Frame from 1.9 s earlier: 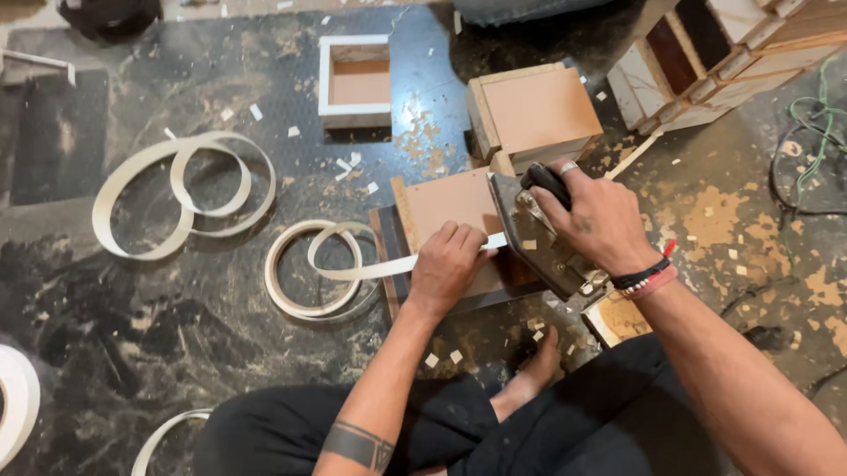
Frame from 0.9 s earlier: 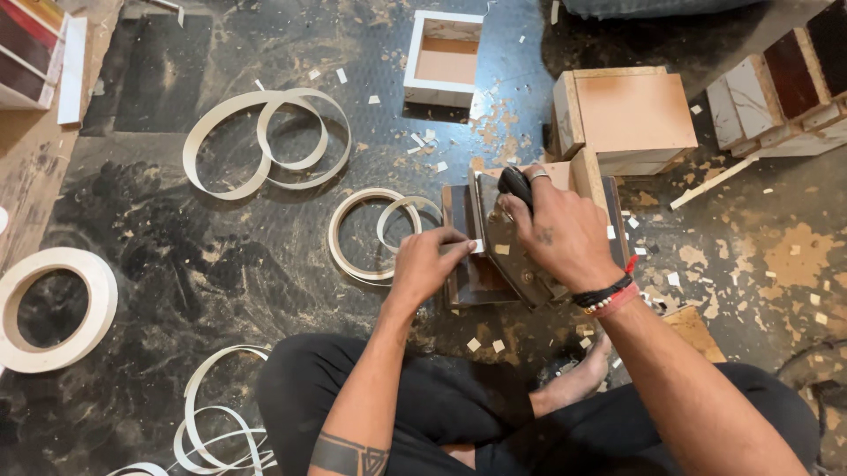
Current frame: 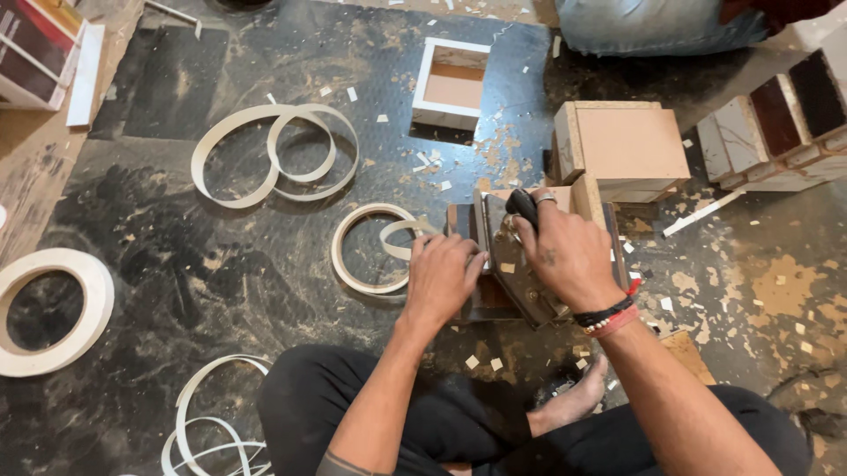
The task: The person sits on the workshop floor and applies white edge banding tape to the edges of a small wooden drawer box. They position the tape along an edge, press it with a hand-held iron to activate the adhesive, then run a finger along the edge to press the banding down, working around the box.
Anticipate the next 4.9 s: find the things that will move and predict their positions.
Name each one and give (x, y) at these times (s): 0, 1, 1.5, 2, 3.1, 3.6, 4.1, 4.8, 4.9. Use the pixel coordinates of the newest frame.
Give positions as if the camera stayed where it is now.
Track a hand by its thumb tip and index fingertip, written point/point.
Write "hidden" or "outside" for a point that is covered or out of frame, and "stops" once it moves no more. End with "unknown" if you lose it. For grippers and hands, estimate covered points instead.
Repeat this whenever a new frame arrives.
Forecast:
clothes iron with black handle: (524, 259) (557, 255) (613, 256) (550, 257) (698, 332) (719, 327) stops
small wooden drawer box: (536, 238) (536, 238) (539, 226) (556, 225) (559, 210) (564, 210) (561, 208) stops
left hand: (485, 256)/(475, 255) (481, 255)/(478, 232) (502, 265)/(503, 251) (473, 238)/(474, 220) (560, 261)/(568, 235) (567, 258)/(577, 240) (527, 205)/(528, 174) (580, 261)/(572, 209) (544, 268)/(543, 215)
right hand: (517, 220)/(537, 203) (537, 213)/(559, 212) (604, 211)/(629, 211) (525, 222)/(548, 218) (680, 310)/(688, 305) (647, 253)/(653, 239) (537, 191)/(542, 178) (600, 171)/(616, 146) (593, 177)/(615, 147)

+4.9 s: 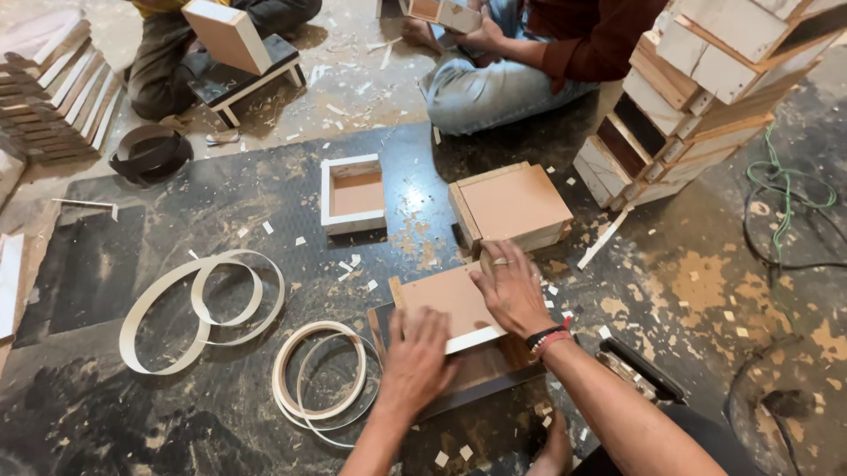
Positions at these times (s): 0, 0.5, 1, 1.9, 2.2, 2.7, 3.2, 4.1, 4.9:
left hand: (464, 363)/(445, 313) (454, 361)/(433, 321) (501, 360)/(488, 306) (442, 365)/(432, 322) (491, 383)/(461, 337) (459, 367)/(458, 347) (360, 420)/(357, 404) (444, 358)/(414, 329) (454, 362)/(456, 342)
right hand: (472, 270)/(483, 236) (426, 313)/(430, 266) (479, 287)/(482, 249) (467, 323)/(460, 280) (517, 286)/(541, 255) (505, 318)/(510, 289) (491, 350)/(482, 334) (487, 353)/(476, 332) (508, 348)/(508, 325)

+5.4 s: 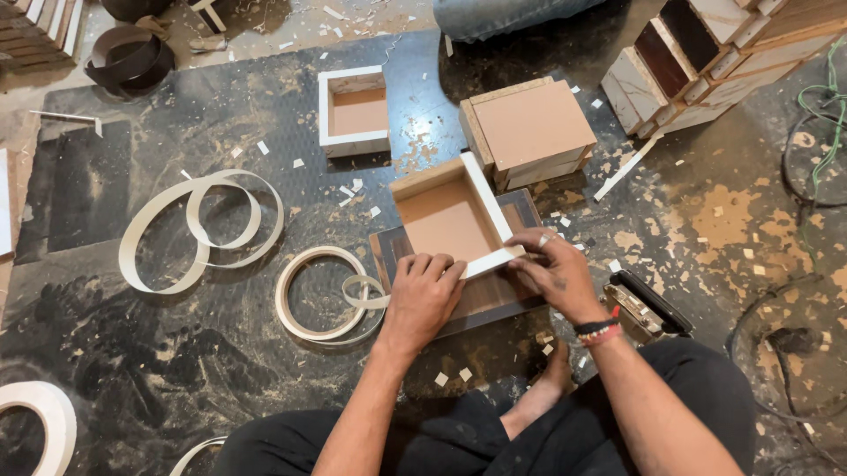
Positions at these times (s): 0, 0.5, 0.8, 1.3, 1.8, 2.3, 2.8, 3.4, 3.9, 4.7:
clothes iron with black handle: (641, 308) (630, 310) (634, 295) (538, 254) (485, 266) (453, 279) (441, 286) (441, 286) (442, 284) (447, 281)
left hand: (462, 284)/(462, 266) (461, 280)/(462, 264) (460, 278)/(462, 264) (458, 280)/(460, 267) (450, 289)/(449, 270) (430, 284)/(426, 287) (432, 283)/(428, 290) (427, 280)/(424, 281) (421, 288)/(418, 286) (405, 300)/(403, 282)
right hand: (513, 261)/(510, 241) (610, 285)/(643, 293) (631, 254)/(644, 247) (537, 210)/(549, 193) (480, 220)/(500, 199) (446, 235)/(468, 211) (437, 239)/(457, 213) (439, 237)/(461, 214) (436, 239)/(457, 214) (436, 241)/(453, 211)

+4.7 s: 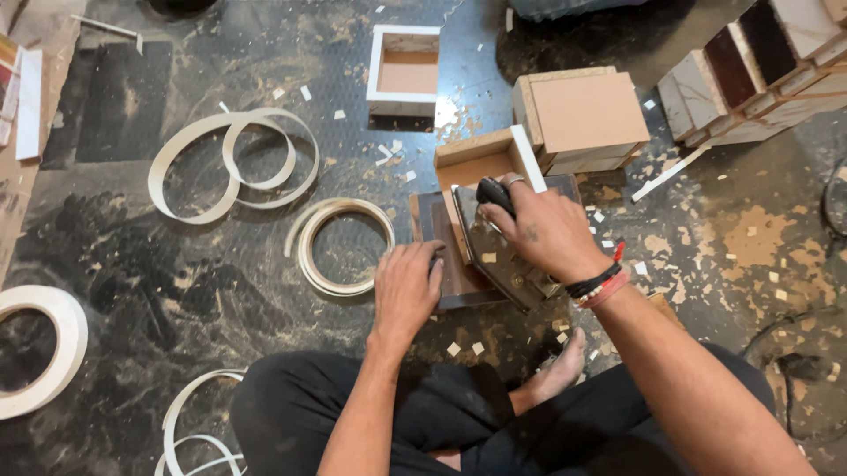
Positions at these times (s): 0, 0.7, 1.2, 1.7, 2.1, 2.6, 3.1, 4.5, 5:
clothes iron with black handle: (503, 245) (560, 230) (567, 230) (561, 232) (510, 245) (615, 236) (656, 307) (662, 295) (662, 295)
left hand: (440, 263)/(440, 246) (475, 260)/(468, 244) (484, 253)/(477, 241) (473, 263)/(469, 254) (469, 259)/(459, 244) (474, 262)/(472, 243) (487, 255)/(487, 238) (530, 200)/(507, 180) (475, 221)/(476, 209)
right hand: (486, 209)/(505, 182) (552, 188)/(576, 166) (560, 189)/(584, 166) (550, 192)/(575, 170) (499, 212)/(525, 209) (617, 194)/(636, 179) (647, 278)/(651, 270) (543, 159)/(557, 136) (540, 166)/(543, 147)

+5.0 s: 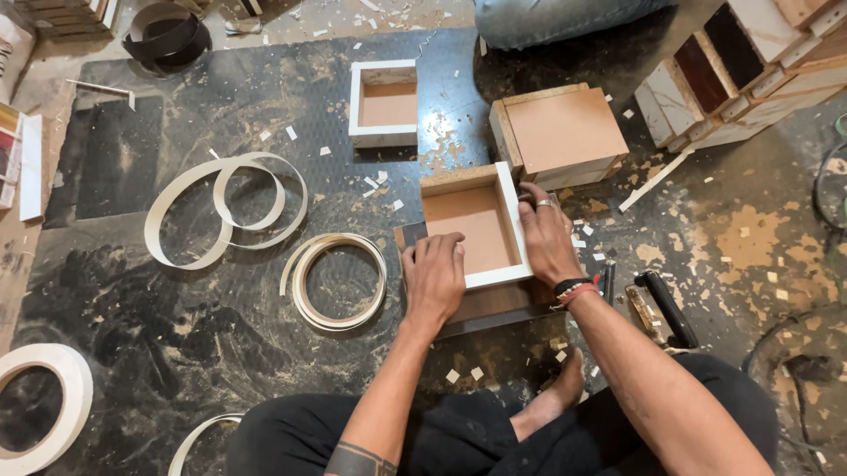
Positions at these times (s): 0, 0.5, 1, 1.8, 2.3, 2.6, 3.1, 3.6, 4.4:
left hand: (460, 250)/(461, 238) (453, 252)/(450, 236) (457, 252)/(456, 242) (459, 253)/(468, 256) (462, 255)/(470, 258) (461, 255)/(469, 258) (459, 254)/(468, 259) (462, 255)/(468, 259) (457, 259)/(458, 250)
right hand: (517, 193)/(520, 173) (461, 243)/(467, 197) (552, 244)/(548, 241) (541, 257)/(550, 261) (531, 267)/(529, 260) (536, 258)/(548, 259) (543, 253)/(536, 253) (544, 254)/(547, 251) (467, 253)/(469, 201)

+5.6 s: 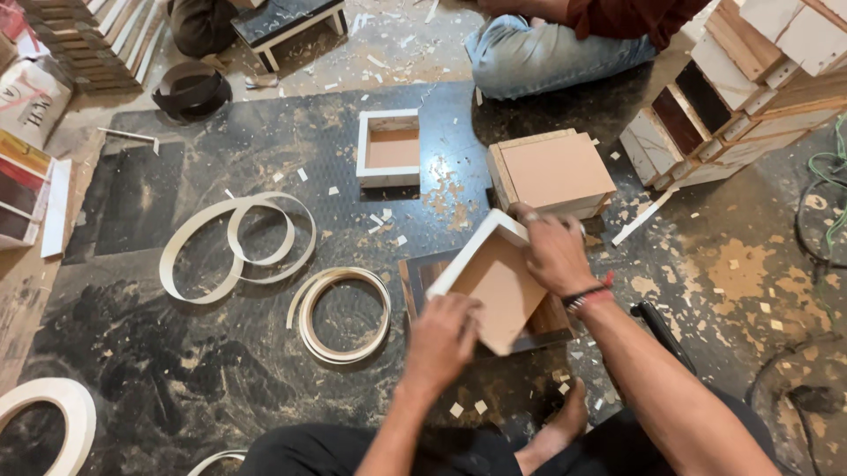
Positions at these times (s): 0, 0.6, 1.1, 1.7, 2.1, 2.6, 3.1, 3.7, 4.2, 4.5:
small wooden drawer box: (495, 282) (520, 274) (504, 268) (506, 268) (508, 268) (502, 265) (493, 254) (490, 250) stops
left hand: (476, 322)/(475, 307) (391, 275)/(385, 277) (379, 273)/(375, 264) (498, 344)/(497, 320) (423, 332)/(424, 318) (474, 325)/(475, 300) (478, 314)/(481, 300) (480, 313)/(483, 302) (473, 317)/(474, 302) (487, 307)/(495, 293)
right hand: (533, 245)/(518, 197) (498, 320)/(508, 318) (515, 279)/(511, 273) (543, 283)/(550, 248) (559, 311)/(555, 291) (528, 320)/(526, 301) (527, 305)/(525, 286) (531, 299)/(528, 281) (524, 304)/(522, 287) (527, 299)/(526, 279)

